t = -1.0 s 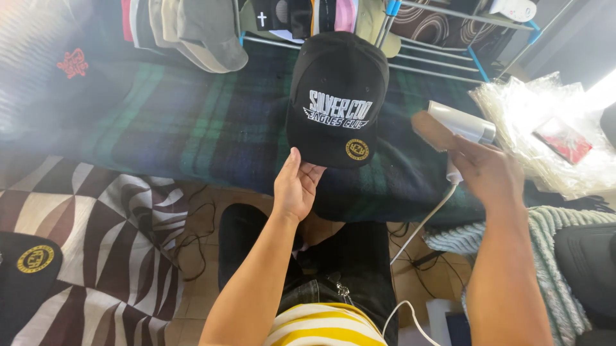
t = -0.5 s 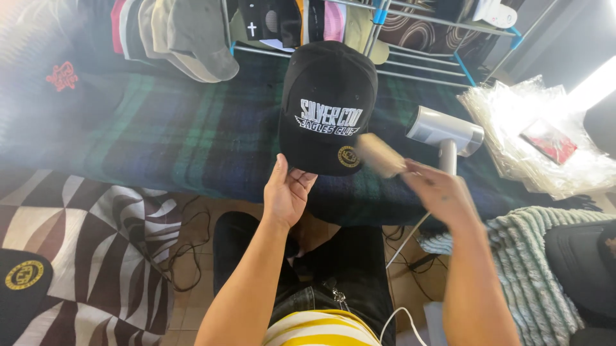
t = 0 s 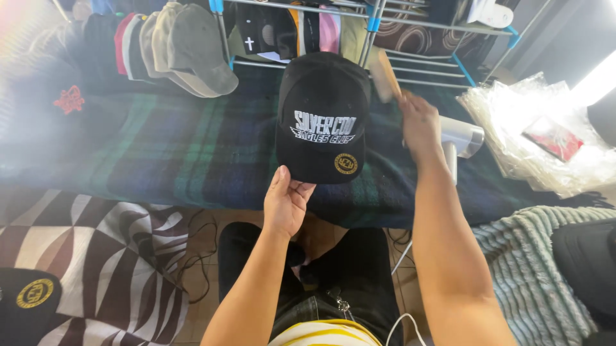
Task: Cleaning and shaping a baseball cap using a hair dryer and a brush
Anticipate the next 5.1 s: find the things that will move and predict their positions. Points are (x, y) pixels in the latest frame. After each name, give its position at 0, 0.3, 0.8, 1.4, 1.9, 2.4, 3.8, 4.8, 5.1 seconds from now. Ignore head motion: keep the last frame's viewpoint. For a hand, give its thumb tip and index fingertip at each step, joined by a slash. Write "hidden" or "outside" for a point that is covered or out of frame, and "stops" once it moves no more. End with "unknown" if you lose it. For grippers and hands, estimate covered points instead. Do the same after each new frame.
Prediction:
black baseball cap with white lettering: (322, 118) (323, 121) (325, 118) (327, 119) (327, 116) (338, 57) (351, 144) (352, 129) (328, 107)
wooden brush: (388, 82) (377, 124) (394, 132) (397, 135) (400, 153) stops
left hand: (283, 170)/(291, 167) (283, 169)/(290, 166) (281, 161)/(283, 152) (280, 141)/(280, 134) (280, 139)/(280, 136) (281, 83)/(280, 82) (289, 184)/(257, 132) (290, 130)/(285, 68) (282, 97)/(279, 75)
right hand: (402, 102)/(398, 96) (395, 98)/(389, 97) (403, 144)/(403, 145) (392, 140)/(392, 139) (371, 148)/(368, 146) (395, 102)/(394, 104) (400, 184)/(447, 137) (416, 132)/(422, 110) (394, 102)/(383, 84)

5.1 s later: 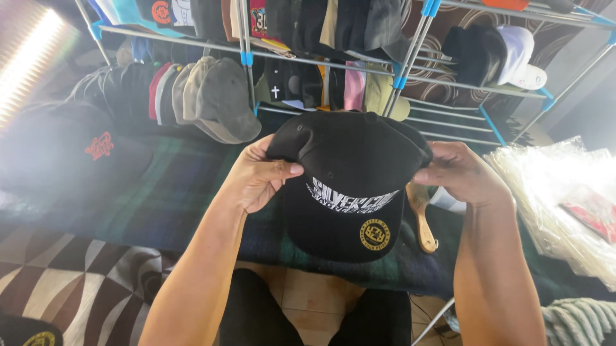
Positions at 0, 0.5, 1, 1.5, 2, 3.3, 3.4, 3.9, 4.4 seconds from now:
black baseball cap with white lettering: (348, 181) (361, 174) (373, 182) (367, 184) (351, 202) (279, 241) (242, 252) (128, 195) (114, 155)
left hand: (301, 170)/(299, 148) (306, 138)/(307, 126) (321, 120)/(317, 116) (308, 134)/(320, 122) (333, 136)/(342, 142) (196, 187)/(208, 195) (157, 198)/(175, 209) (48, 180)/(57, 183) (39, 138)/(49, 142)
right hand: (419, 178)/(408, 159) (428, 160)/(424, 153) (426, 157)/(418, 153) (420, 152)/(408, 151) (416, 164)/(405, 163) (346, 208)/(322, 181) (309, 221)/(291, 209) (169, 135)/(151, 140) (134, 100)/(121, 98)

